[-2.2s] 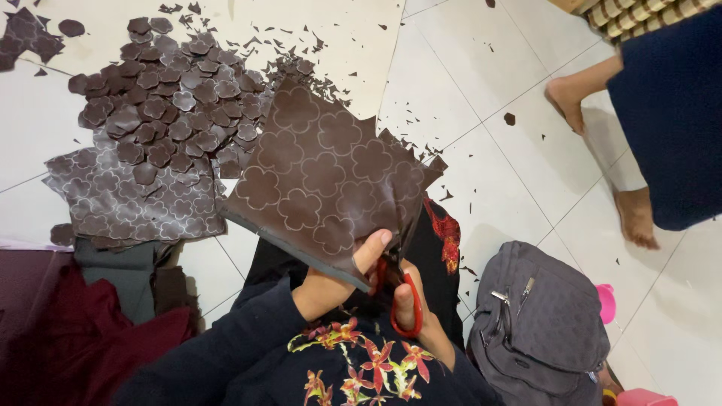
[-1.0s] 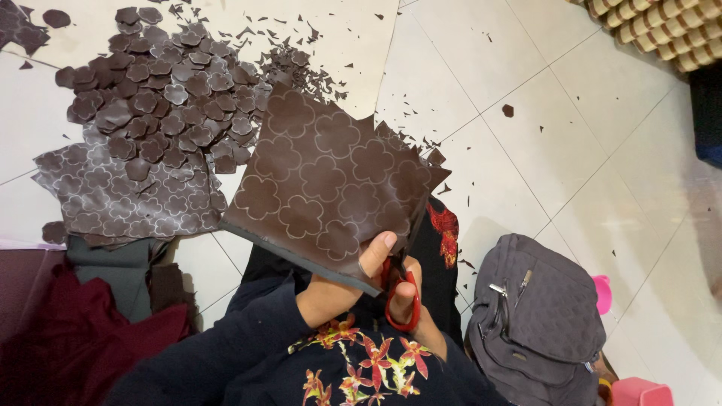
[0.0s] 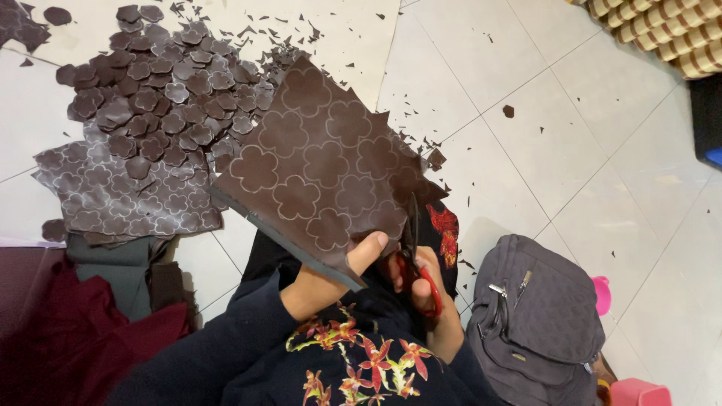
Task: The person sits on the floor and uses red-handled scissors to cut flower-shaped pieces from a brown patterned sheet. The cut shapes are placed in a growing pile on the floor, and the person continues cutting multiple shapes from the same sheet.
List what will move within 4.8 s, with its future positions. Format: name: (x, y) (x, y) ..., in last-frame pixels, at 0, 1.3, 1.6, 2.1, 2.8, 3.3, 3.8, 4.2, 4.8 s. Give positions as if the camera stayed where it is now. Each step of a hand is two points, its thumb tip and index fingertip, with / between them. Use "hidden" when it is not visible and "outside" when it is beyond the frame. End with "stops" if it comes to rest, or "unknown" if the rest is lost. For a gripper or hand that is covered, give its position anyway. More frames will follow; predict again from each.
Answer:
red-handled scissors: (413, 259) (395, 266) (398, 263) (406, 269) (411, 273) (408, 271) (412, 267) (412, 265) (428, 266)
brown sheet with flower outlines and grey edge: (322, 171) (300, 162) (329, 168) (336, 165) (343, 163) (346, 165) (348, 163) (346, 162) (373, 164)
left hand: (382, 236)/(389, 233) (366, 222)/(371, 214) (378, 237)/(380, 243) (382, 236)/(386, 224) (382, 238)/(387, 222) (385, 241)/(390, 230) (390, 239)/(392, 224) (393, 239)/(395, 224) (389, 249)/(396, 222)
right hand: (428, 289)/(401, 278) (416, 296)/(371, 277) (416, 297)/(376, 276) (429, 294)/(384, 276) (437, 295)/(398, 288) (446, 295)/(392, 275) (448, 296)/(395, 269) (445, 295)/(402, 286) (455, 265)/(410, 265)

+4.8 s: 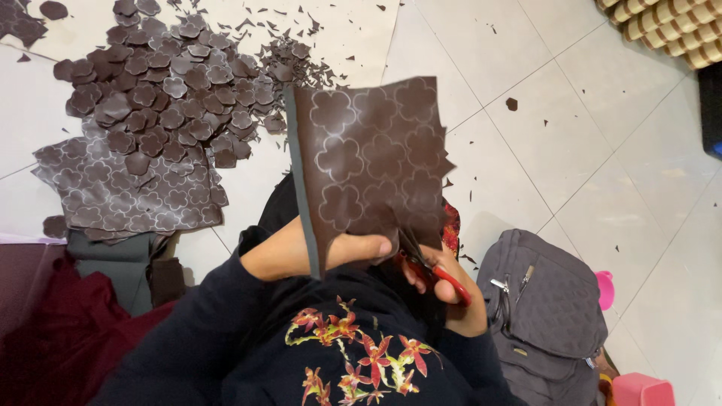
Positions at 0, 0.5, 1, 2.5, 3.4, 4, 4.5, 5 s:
red-handled scissors: (423, 264) (395, 262) (404, 255) (432, 269) (414, 268) (415, 271) (400, 266) (390, 259)
brown sheet with flower outlines and grey edge: (367, 164) (392, 150) (398, 151) (393, 136) (386, 141) (395, 153) (389, 156) (381, 163)
left hand: (383, 248)/(391, 221) (373, 208)/(373, 174) (386, 214)/(375, 154) (373, 207)/(377, 142) (374, 210)/(370, 144) (376, 217)/(378, 148) (366, 221)/(372, 153) (356, 224)/(368, 160)
right hand: (449, 263)/(405, 262) (410, 287)/(377, 274) (417, 290)/(386, 255) (466, 288)/(423, 295) (438, 292)/(402, 287) (440, 299)/(408, 286) (424, 295)/(389, 279) (413, 284)/(377, 274)

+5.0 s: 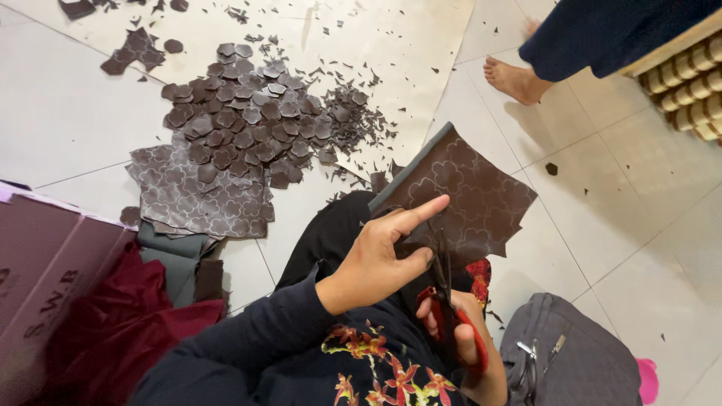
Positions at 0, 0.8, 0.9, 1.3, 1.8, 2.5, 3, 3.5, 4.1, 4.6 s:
red-handled scissors: (444, 300) (440, 312) (440, 313) (438, 317) (434, 315) (442, 316) (443, 320) (438, 319) (440, 315) (433, 316)
brown sheet with flower outlines and grey edge: (458, 201) (453, 207) (450, 207) (450, 210) (449, 207) (458, 220) (454, 224) (454, 223) (459, 229) (459, 234)
left hand: (425, 256)/(445, 197) (420, 262)/(436, 204) (421, 264)/(434, 206) (419, 268)/(433, 208) (421, 268)/(433, 208) (421, 278)/(443, 218) (420, 277)/(445, 218) (423, 274)/(448, 209) (419, 275)/(449, 213) (413, 279)/(450, 217)
right hand: (472, 328)/(426, 314) (468, 340)/(418, 331) (468, 340)/(418, 333) (475, 347)/(417, 337) (470, 349)/(411, 335) (471, 340)/(432, 317) (470, 344)/(425, 336) (476, 345)/(430, 345) (473, 342)/(437, 350) (467, 336)/(422, 343)

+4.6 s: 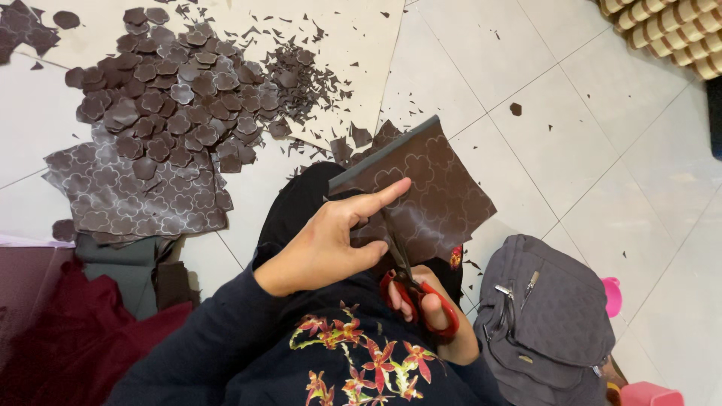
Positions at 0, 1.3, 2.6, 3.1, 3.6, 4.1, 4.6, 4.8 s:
red-handled scissors: (407, 279) (404, 273) (408, 269) (413, 274) (411, 273) (400, 261) (399, 261) (392, 262)
brown sheet with flower outlines and grey edge: (420, 194) (419, 202) (419, 202) (417, 218) (422, 225) (418, 181) (389, 198) (362, 224)
small brown flower cutout: hidden hidden hidden hidden hidden (375, 189) (371, 202) (364, 201)
left hand: (379, 248)/(408, 178) (380, 235)/(408, 187) (380, 226)/(400, 177) (374, 237)/(411, 193) (374, 236)/(399, 139) (383, 204)/(366, 144) (375, 212)/(372, 152) (371, 210)/(365, 160)
right hand: (440, 294)/(401, 304) (400, 276)/(395, 295) (437, 295)/(398, 291) (441, 297)/(411, 299) (442, 299)/(403, 299) (421, 281)/(387, 287) (418, 279)/(385, 286) (411, 277)/(379, 284)

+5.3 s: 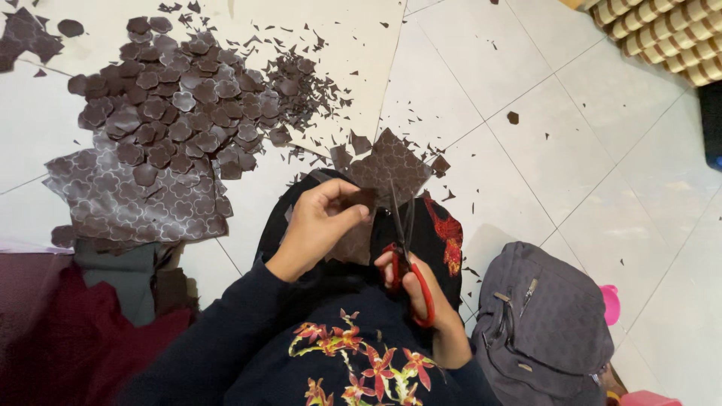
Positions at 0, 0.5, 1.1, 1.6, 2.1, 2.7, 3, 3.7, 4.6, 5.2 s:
small brown flower cutout: (361, 203) (382, 220) (384, 224) (383, 226) (384, 222) (387, 221) (384, 220) (379, 223) (371, 216) (367, 216)
left hand: (365, 210)/(365, 199) (383, 230)/(379, 231) (387, 231)/(384, 235) (386, 233)/(379, 238) (390, 229)/(384, 235) (393, 228)/(392, 229) (392, 225)/(392, 227) (389, 227)/(385, 233) (382, 220)/(378, 221) (379, 219)/(377, 221)
right hand: (412, 278)/(382, 265) (419, 296)/(383, 260) (429, 294)/(390, 274) (436, 291)/(401, 281) (442, 287)/(385, 270) (443, 291)/(392, 266) (441, 293)/(388, 265) (441, 297)/(408, 288) (436, 296)/(399, 284) (437, 295)/(413, 290)

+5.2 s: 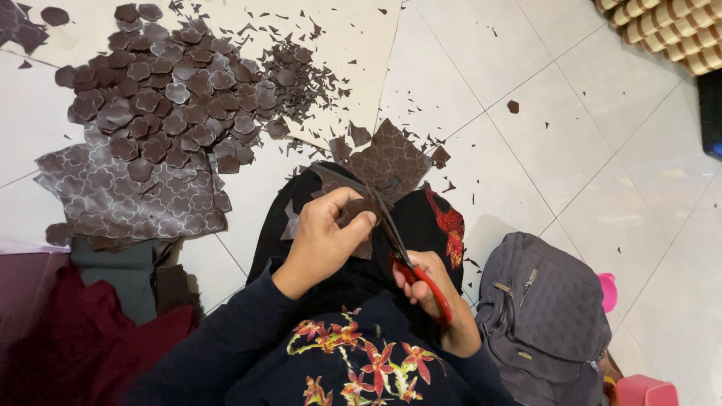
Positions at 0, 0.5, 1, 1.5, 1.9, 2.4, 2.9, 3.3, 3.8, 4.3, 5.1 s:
red-handled scissors: (406, 261) (413, 249) (382, 221) (380, 217) (375, 215) (373, 216) (410, 183) (370, 165) (366, 177) (365, 183) (367, 161)
small brown flower cutout: (358, 212) (364, 208) (349, 225) (304, 202) (213, 157) hidden hidden hidden hidden hidden hidden
left hand: (370, 215)/(368, 217) (373, 211)/(371, 212) (358, 221)/(355, 221) (310, 186)/(310, 180) (216, 136)/(206, 131) (217, 191)/(188, 175) (228, 237)/(189, 222) stops
right hand: (428, 291)/(406, 284) (413, 273)/(388, 250) (361, 222)/(356, 224) (366, 211)/(356, 218) (366, 214)/(353, 223) (364, 216)/(351, 224) (394, 179)/(383, 176) (355, 176)/(366, 165) (359, 180)/(370, 184) (359, 187)/(369, 189) (355, 176)/(378, 175)

